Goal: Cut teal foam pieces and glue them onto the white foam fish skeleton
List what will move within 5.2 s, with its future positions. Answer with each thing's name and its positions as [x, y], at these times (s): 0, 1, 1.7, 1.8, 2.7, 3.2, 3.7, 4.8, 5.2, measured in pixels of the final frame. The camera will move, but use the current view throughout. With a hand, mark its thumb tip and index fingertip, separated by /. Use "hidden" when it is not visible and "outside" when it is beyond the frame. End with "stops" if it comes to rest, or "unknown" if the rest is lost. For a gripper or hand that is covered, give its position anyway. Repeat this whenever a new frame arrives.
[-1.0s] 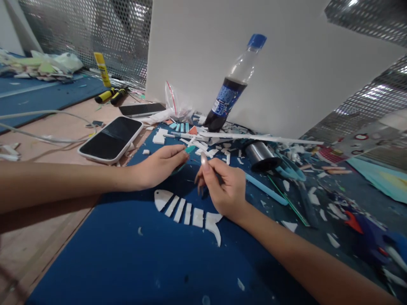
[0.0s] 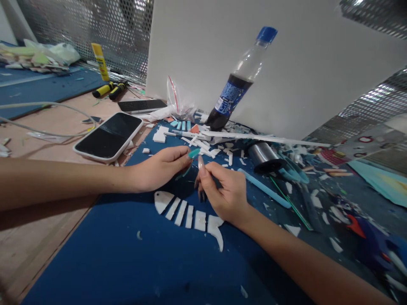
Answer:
thin wire strung with small blue beads: [198, 174] [196, 170] [198, 173] [198, 173] [195, 177] [194, 181] [197, 182] [204, 182] [206, 180]
left hand: [194, 156]/[186, 167] [188, 145]/[182, 155] [189, 147]/[181, 157] [188, 147]/[180, 157] [192, 150]/[179, 159] [189, 149]/[181, 157] [185, 140]/[176, 150] [177, 137]/[170, 143] [168, 163]/[167, 165]
right hand: [202, 169]/[201, 188] [202, 165]/[200, 183] [206, 164]/[203, 182] [205, 163]/[203, 183] [198, 164]/[201, 182] [208, 157]/[199, 173] [208, 152]/[209, 171] [219, 146]/[214, 157] [231, 143]/[225, 154]

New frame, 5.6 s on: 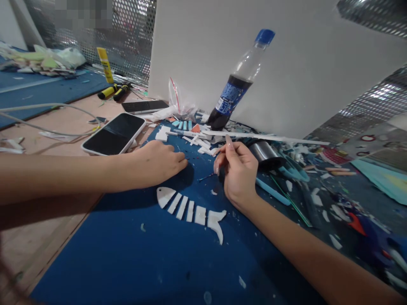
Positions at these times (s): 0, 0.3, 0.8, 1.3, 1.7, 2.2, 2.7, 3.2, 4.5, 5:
thin wire strung with small blue beads: [207, 177] [207, 177] [203, 170] [200, 166] [201, 167] [200, 167] [199, 167] [205, 178] [211, 177] [212, 178]
left hand: [171, 165]/[179, 166] [172, 162]/[177, 165] [195, 149]/[186, 158] [197, 152]/[189, 163] [197, 152]/[187, 163] [197, 153]/[188, 164] [196, 151]/[187, 160] [188, 152]/[182, 157] [182, 149]/[177, 154] [182, 168]/[173, 171]
right hand: [229, 142]/[222, 153] [228, 142]/[222, 154] [210, 165]/[207, 175] [207, 166]/[206, 176] [207, 167]/[206, 177] [207, 165]/[205, 177] [204, 164]/[205, 177] [213, 161]/[200, 168] [227, 145]/[218, 158] [227, 145]/[217, 160]

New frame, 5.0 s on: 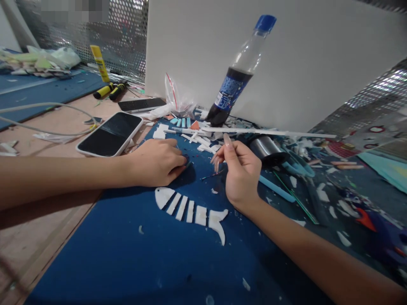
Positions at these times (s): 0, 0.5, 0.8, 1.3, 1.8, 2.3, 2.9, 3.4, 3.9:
thin wire strung with small blue beads: [212, 176] [213, 175] [212, 175] [201, 165] [198, 164] stops
left hand: [181, 167]/[172, 170] [178, 169]/[174, 171] [183, 168]/[178, 172] [194, 152]/[186, 164] stops
right hand: [227, 141]/[217, 158] [226, 140]/[217, 157] [226, 141]/[217, 158] [208, 163]/[204, 179] [206, 163]/[204, 181] [206, 163]/[204, 183] stops

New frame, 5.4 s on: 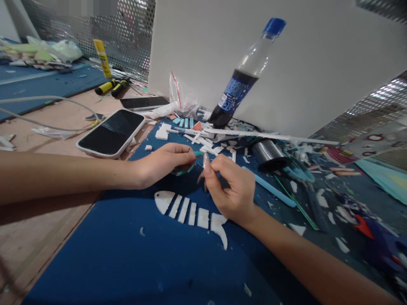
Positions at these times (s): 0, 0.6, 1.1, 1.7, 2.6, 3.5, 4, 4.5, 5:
thin wire strung with small blue beads: [200, 166] [201, 170] [208, 181] [206, 180] [212, 182] [218, 187] [212, 186] stops
left hand: [197, 156]/[188, 166] [197, 152]/[186, 161] [190, 153]/[182, 161] [195, 141]/[186, 147] [193, 152]/[189, 148] [194, 138]/[184, 154] [196, 151]/[189, 161] stops
right hand: [207, 167]/[205, 185] [210, 163]/[206, 181] [233, 153]/[196, 166] [204, 153]/[200, 169] [214, 145]/[216, 161] [225, 149]/[217, 167] [212, 162]/[211, 185] [210, 166]/[214, 192] [210, 165]/[212, 189]

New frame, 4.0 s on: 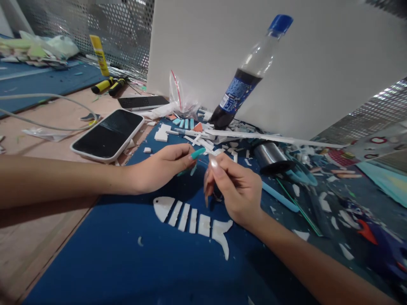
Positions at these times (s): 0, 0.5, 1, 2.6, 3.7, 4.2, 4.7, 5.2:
thin wire strung with small blue beads: [214, 193] [214, 195] [214, 195] [214, 189] [203, 178] [216, 191] [218, 189] [218, 187]
left hand: [197, 155]/[190, 166] [199, 155]/[191, 167] [199, 156]/[191, 167] [209, 154]/[203, 165] [203, 140]/[197, 147] [195, 151]/[193, 149] [193, 132]/[188, 142] [190, 146]/[184, 158]

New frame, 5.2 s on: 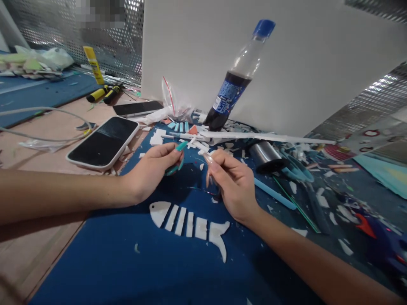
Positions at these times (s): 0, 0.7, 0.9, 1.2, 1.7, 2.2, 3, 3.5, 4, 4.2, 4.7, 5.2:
thin wire strung with small blue beads: [211, 190] [202, 188] [202, 188] [202, 189] [201, 186] [201, 194] [203, 186] [210, 185] [214, 186] [210, 186] stops
left hand: [183, 150]/[177, 162] [193, 159]/[184, 171] [193, 159]/[184, 172] [194, 159]/[185, 172] [194, 160]/[186, 171] [191, 144]/[178, 159] [195, 149]/[179, 160] [191, 164]/[186, 156] [190, 151]/[183, 159] [193, 152]/[181, 166] [195, 154]/[187, 170] [194, 155]/[188, 169]
right hand: [211, 160]/[211, 182] [208, 169]/[208, 191] [207, 168]/[207, 190] [206, 168]/[207, 190] [202, 163]/[206, 181] [199, 160]/[203, 181] [200, 168]/[204, 175] [215, 150]/[210, 166] [221, 150]/[216, 165] [221, 156]/[214, 172] [211, 169]/[204, 184] [209, 171]/[204, 188]

